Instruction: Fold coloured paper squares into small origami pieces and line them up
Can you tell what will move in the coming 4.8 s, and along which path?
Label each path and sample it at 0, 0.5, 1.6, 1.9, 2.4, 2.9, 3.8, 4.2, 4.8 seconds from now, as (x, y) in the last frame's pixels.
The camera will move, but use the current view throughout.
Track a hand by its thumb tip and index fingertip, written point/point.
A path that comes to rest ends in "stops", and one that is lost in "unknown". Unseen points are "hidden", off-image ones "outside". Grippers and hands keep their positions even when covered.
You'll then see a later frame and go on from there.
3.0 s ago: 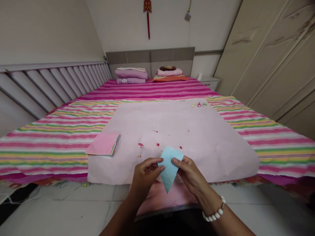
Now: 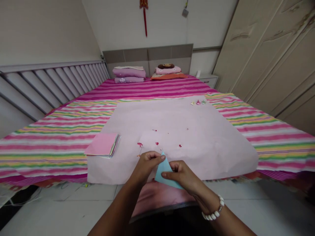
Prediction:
light blue origami paper: (165, 172) (167, 169) (167, 157) (168, 165) (170, 167) (166, 161) (165, 165) (168, 163) (167, 163)
left hand: (166, 157)/(164, 161) (163, 148)/(163, 155) (163, 161)/(163, 153) (163, 163)/(166, 161) (165, 166)/(166, 162) (168, 161)/(167, 159) (158, 164)/(164, 157) (161, 160)/(165, 157) (165, 160)/(162, 165)
right hand: (161, 174)/(163, 177) (164, 169)/(164, 171) (165, 159)/(171, 166) (172, 153)/(173, 166) (170, 155)/(171, 162) (166, 163)/(163, 164) (172, 161)/(168, 160) (169, 157)/(170, 152) (169, 161)/(170, 150)

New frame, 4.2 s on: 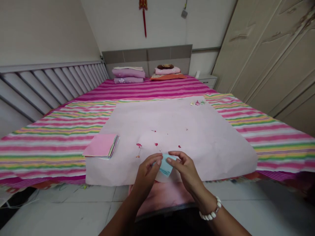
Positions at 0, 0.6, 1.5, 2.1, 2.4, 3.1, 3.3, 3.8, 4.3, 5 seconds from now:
light blue origami paper: (167, 165) (166, 164) (166, 157) (166, 159) stops
left hand: (160, 161)/(164, 158) (164, 161)/(161, 167) (166, 165)/(164, 173) (162, 162)/(162, 152) (161, 162)/(162, 159) (162, 164)/(164, 160) (160, 166)/(163, 161) (161, 167)/(166, 165) (163, 166)/(164, 158) (157, 157)/(156, 171)
right hand: (168, 159)/(170, 153) (168, 163)/(169, 151) (166, 162)/(168, 163) (164, 165)/(166, 166) (165, 166)/(166, 166) (165, 166)/(166, 167) (166, 166)/(167, 167) (168, 166)/(167, 166) (163, 167)/(165, 163) (166, 163)/(170, 167)

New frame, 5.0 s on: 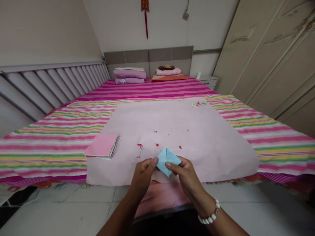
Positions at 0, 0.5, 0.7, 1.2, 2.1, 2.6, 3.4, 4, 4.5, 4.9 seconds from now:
left hand: (158, 157)/(157, 171) (157, 159)/(156, 164) (157, 160)/(158, 166) (157, 162)/(154, 167) (165, 171)/(168, 162) (163, 168)/(165, 162) (163, 167)/(159, 154) (164, 171)/(167, 162) (163, 167)/(165, 163) (162, 166)/(164, 166)
right hand: (167, 163)/(171, 167) (168, 162)/(172, 167) (168, 162)/(171, 166) (168, 164)/(172, 168) (166, 166)/(168, 172) (168, 165)/(168, 171) (168, 164)/(172, 163) (170, 163)/(172, 165) (169, 165)/(168, 166) (169, 165)/(169, 165)

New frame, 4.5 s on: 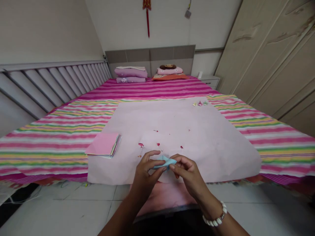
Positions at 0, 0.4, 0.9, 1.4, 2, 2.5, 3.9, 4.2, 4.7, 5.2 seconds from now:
light blue origami paper: (166, 163) (166, 163) (166, 167) (166, 169) (169, 168) (166, 164) (170, 169) (168, 167) (165, 160) (166, 160)
left hand: (164, 166)/(167, 163) (163, 166)/(165, 166) (166, 168)/(166, 172) (164, 166)/(162, 170) (163, 166)/(164, 171) (167, 169)/(165, 171) (164, 166)/(165, 168) (164, 166)/(165, 166) (168, 164)/(162, 155) (165, 164)/(165, 153)
right hand: (170, 165)/(170, 165) (170, 165)/(171, 164) (168, 168)/(169, 166) (172, 162)/(171, 166) (166, 170)/(167, 170) (168, 164)/(168, 167) (171, 159)/(169, 164) (170, 167)/(168, 160) (170, 162)/(165, 163) (171, 162)/(165, 161)

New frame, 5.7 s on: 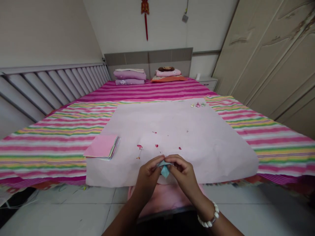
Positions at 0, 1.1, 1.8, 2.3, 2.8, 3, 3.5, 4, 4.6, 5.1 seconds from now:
light blue origami paper: (165, 168) (164, 171) (167, 168) (167, 165) (165, 170) (168, 170) (168, 169) (164, 162) (164, 165) (164, 169)
left hand: (161, 168)/(165, 158) (162, 166)/(162, 162) (164, 169)/(158, 175) (164, 170)/(162, 179) (162, 165)/(162, 170) (166, 168)/(164, 175) (170, 171)/(166, 180) (167, 169)/(167, 178) (159, 165)/(158, 157) (163, 170)/(162, 169)
right hand: (169, 165)/(165, 162) (163, 171)/(164, 155) (167, 165)/(169, 151) (168, 163)/(169, 160) (164, 168)/(169, 172) (168, 163)/(170, 169) (168, 161)/(171, 168) (167, 165)/(168, 156) (167, 167)/(170, 160) (166, 170)/(167, 167)

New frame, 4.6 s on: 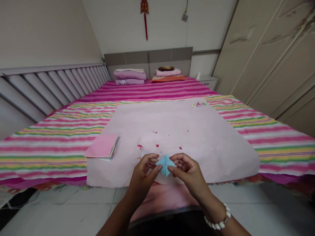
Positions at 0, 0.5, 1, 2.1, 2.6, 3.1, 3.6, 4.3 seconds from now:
left hand: (160, 165)/(159, 157) (164, 170)/(163, 169) (162, 169)/(165, 168) (167, 169)/(165, 170) (161, 161)/(162, 170) (165, 166)/(163, 178) (165, 166)/(169, 172) (163, 166)/(166, 166)
right hand: (169, 167)/(171, 160) (168, 170)/(168, 167) (171, 170)/(171, 167) (166, 169)/(169, 152) (171, 162)/(172, 147) (174, 166)/(167, 153) (169, 166)/(169, 167) (168, 167)/(168, 163)

